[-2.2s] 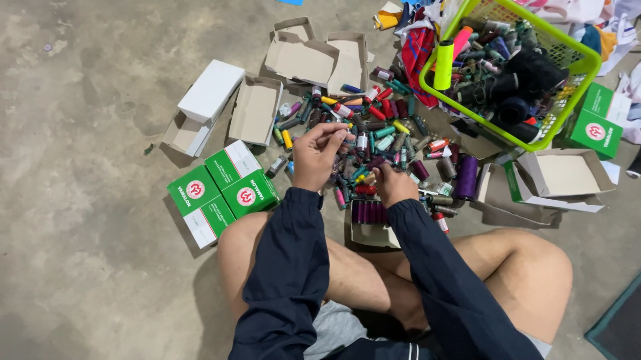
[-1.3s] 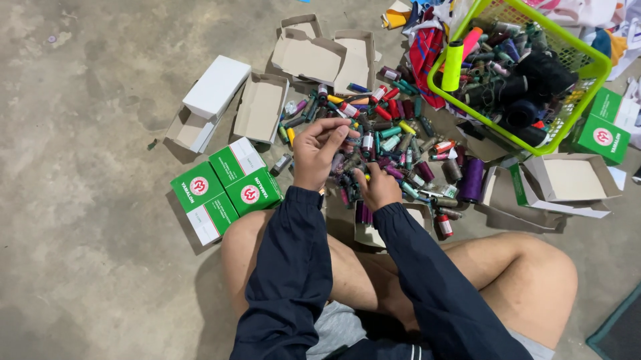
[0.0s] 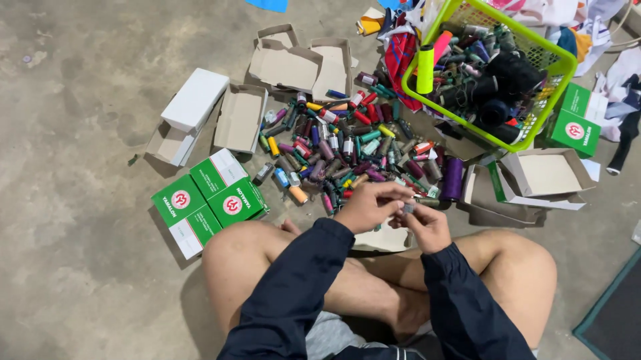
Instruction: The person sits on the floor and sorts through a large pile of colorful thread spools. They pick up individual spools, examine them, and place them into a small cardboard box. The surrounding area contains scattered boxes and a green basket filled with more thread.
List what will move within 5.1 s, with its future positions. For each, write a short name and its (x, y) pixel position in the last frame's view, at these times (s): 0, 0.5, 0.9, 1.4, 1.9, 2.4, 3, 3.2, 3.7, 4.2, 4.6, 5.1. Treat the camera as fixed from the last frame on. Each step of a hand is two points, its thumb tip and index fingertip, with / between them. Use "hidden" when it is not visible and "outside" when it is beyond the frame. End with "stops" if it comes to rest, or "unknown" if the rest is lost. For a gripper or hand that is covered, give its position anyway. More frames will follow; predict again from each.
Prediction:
small tangle of dark thread: (408, 208) (397, 203) (417, 196) (365, 194) (409, 201) hidden hidden hidden hidden (381, 214) (401, 197) (393, 186)
left hand: (402, 202)/(413, 192) (401, 217)/(400, 167) (381, 171)/(378, 162) (359, 163)/(380, 159) (448, 255)/(442, 199) (427, 208)/(408, 164) (370, 165)/(385, 167) (361, 163)/(381, 154) (431, 228)/(425, 182) (382, 167)/(372, 154) (398, 179)/(407, 180) (387, 189)/(399, 166)
right hand: (398, 213)/(395, 204) (395, 206)/(397, 195) (425, 196)/(422, 195) (367, 224)/(365, 202) (472, 181)/(420, 165) (433, 181)/(404, 166) (376, 220)/(369, 194) (374, 227)/(367, 194) (424, 188)/(385, 181) (388, 214)/(368, 188) (402, 204)/(393, 186) (396, 195)/(394, 183)

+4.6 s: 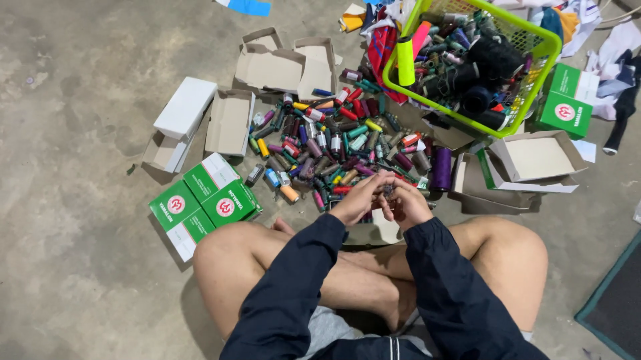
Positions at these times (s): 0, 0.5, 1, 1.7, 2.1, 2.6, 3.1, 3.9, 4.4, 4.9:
small tangle of dark thread: (388, 190) (380, 180) (356, 162) (316, 131) (304, 135) (286, 135) (233, 134) (218, 133) stops
left hand: (382, 173)/(394, 173) (373, 183)/(383, 160) (357, 181)/(360, 132) (295, 130)/(294, 122) (242, 122)/(263, 115) (242, 124)/(244, 121) (213, 151)/(218, 139) (304, 131)/(315, 127) (333, 225)/(344, 210) (371, 335)/(394, 306)
right hand: (388, 197)/(379, 180) (383, 188)/(381, 177) (358, 155)/(361, 149) (301, 118)/(307, 107) (289, 129)/(286, 108) (266, 140)/(263, 128) (245, 126)/(246, 116) (355, 186)/(328, 185) (401, 238)/(379, 224) (419, 303)/(399, 282)

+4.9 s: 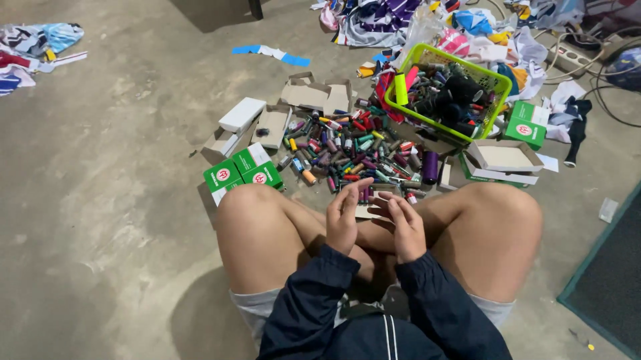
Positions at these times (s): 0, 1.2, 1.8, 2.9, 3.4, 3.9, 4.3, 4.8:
small cardboard box of purple spools: (371, 205) (371, 205) (371, 205) (370, 202) (365, 202) (366, 194) (368, 198) (369, 188)
left hand: (354, 188)/(371, 179) (351, 188)/(369, 186) (343, 181)/(356, 176) (346, 180)/(343, 177) (338, 191)/(335, 196) (340, 188)/(338, 183) (343, 185)/(338, 190) (350, 163)/(348, 164)
right hand: (392, 201)/(380, 193) (404, 217)/(394, 208) (409, 204)/(401, 197) (390, 207)/(402, 205) (396, 202)/(396, 199) (396, 192)/(395, 190) (400, 199)/(395, 197) (398, 184)/(397, 180)

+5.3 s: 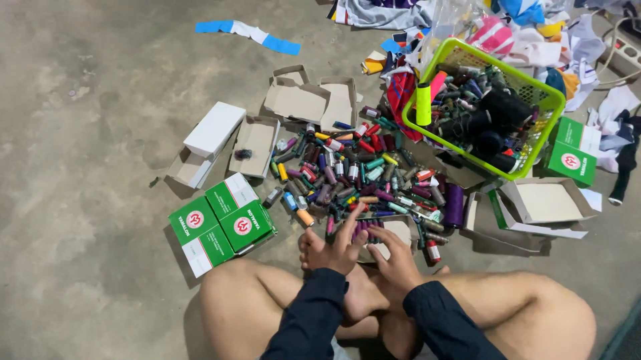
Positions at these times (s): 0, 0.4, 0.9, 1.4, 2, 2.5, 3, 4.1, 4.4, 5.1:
left hand: (371, 230)/(348, 203) (376, 229)/(367, 202) (382, 231)/(374, 202) (384, 233)/(375, 204) (380, 229)/(373, 209) (378, 227)/(374, 213) (361, 216)/(363, 207) (340, 211)/(343, 205) (343, 211)/(345, 206) (346, 213)/(348, 208)
right hand: (369, 245)/(367, 229) (372, 224)/(372, 211) (382, 214)/(374, 201) (383, 215)/(374, 203) (376, 224)/(372, 206) (377, 224)/(374, 212) (382, 219)/(379, 216) (396, 216)/(393, 207) (394, 218)/(392, 213) (390, 202)/(395, 194)

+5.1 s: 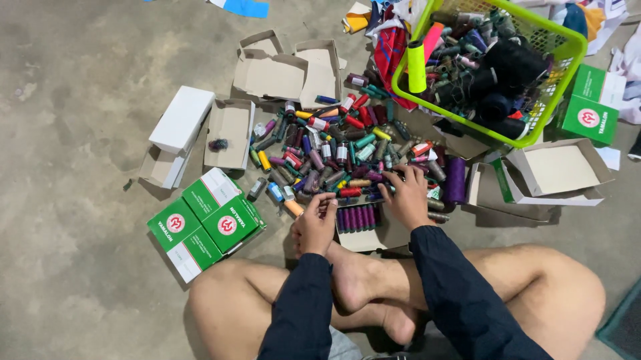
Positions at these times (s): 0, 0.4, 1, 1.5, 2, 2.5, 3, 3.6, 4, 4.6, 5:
purple thread spool: (375, 177) (379, 178) (376, 178) (389, 174) (385, 181) (362, 202) (360, 202) (349, 197) (349, 197) (359, 204) (378, 180)
left hand: (333, 202)/(335, 196) (335, 203)/(336, 197) (335, 203)/(336, 198) (342, 215)/(346, 206) (350, 211)/(349, 201) (351, 203)/(354, 196) (354, 209)/(353, 200) (343, 205)/(340, 202) (341, 204)/(339, 200) (349, 207)/(340, 196) (342, 205)/(334, 193)
right hand: (382, 184)/(387, 175) (386, 182)/(390, 177) (383, 181)/(390, 176) (397, 180)/(397, 168) (390, 188)/(395, 180) (368, 207)/(368, 198) (369, 201)/(368, 196) (407, 173)/(407, 169) (418, 170)/(420, 165) (363, 206)/(361, 194) (384, 187)/(388, 180)

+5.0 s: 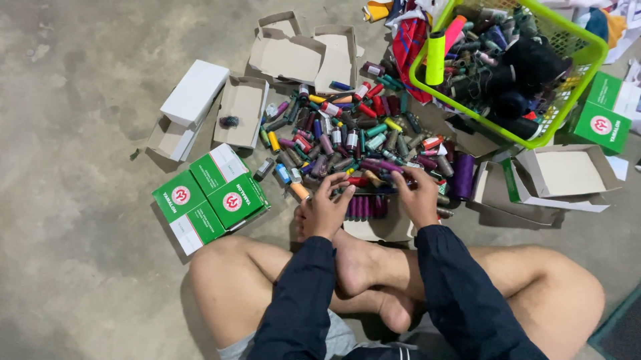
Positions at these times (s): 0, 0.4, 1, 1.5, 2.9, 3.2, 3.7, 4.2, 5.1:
dark purple thread spool: hidden hidden hidden hidden (370, 197) (359, 188) (371, 205) (371, 198) (369, 199)
left hand: (352, 187)/(345, 174) (358, 201)/(356, 195) (342, 201)/(342, 194) (345, 193)/(345, 187) (368, 199)/(367, 191) (354, 194)/(355, 184) (372, 210)/(378, 202) (365, 206)/(364, 195) (358, 202)/(361, 197)
right hand: (394, 174)/(398, 167) (424, 180)/(426, 179) (411, 201)/(414, 194) (381, 176)/(380, 168) (377, 204)/(379, 191) (387, 191)/(386, 186) (378, 193)/(377, 191) (409, 178)/(411, 175) (381, 196)/(380, 189)

